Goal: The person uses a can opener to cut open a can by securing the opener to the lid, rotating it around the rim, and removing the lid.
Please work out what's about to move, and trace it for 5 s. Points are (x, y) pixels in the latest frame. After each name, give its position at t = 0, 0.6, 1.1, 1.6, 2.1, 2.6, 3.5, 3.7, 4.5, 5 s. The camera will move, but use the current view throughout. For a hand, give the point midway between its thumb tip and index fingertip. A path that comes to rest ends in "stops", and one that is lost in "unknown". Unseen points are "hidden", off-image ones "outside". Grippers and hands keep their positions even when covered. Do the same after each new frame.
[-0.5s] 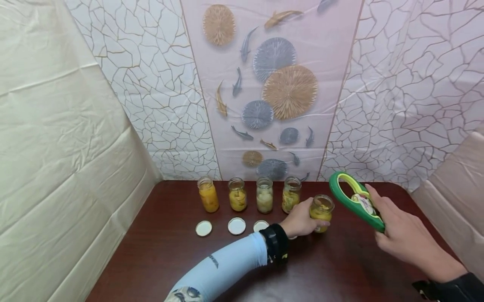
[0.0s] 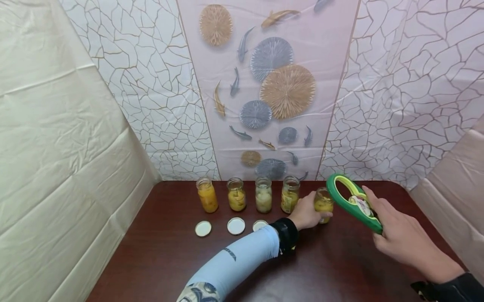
green and yellow jar opener: (355, 205) (349, 205) (352, 207) (343, 211) (320, 223) (319, 223) (330, 221) (345, 210) (359, 204) (358, 206)
white metal jar lid: (360, 206) (355, 206) (358, 209) (348, 213) (326, 225) (326, 225) (333, 224) (332, 230) (317, 245) (321, 239)
left hand: (330, 204) (327, 194) (324, 203) (313, 225) (328, 219) (333, 217) (343, 220) (338, 226) (326, 247) (327, 242)
right hand: (372, 207) (366, 208) (369, 211) (359, 214) (339, 222) (338, 223) (348, 218) (357, 212) (370, 206) (367, 205)

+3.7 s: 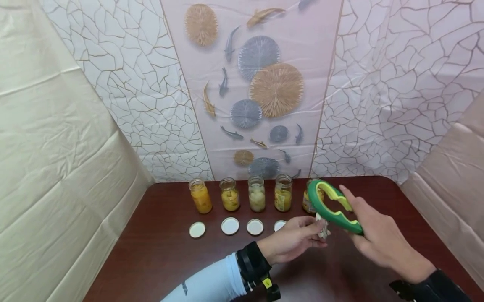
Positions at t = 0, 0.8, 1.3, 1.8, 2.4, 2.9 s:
green and yellow jar opener: (335, 207) (350, 200) (349, 202) (348, 203) (357, 205) (356, 208)
white metal jar lid: (322, 227) (309, 243) (314, 236) (315, 233) stops
left hand: (328, 223) (318, 243) (320, 238) (321, 233) (282, 240) (268, 241)
right hand: (347, 208) (360, 202) (358, 201) (356, 202) (365, 206) (369, 213)

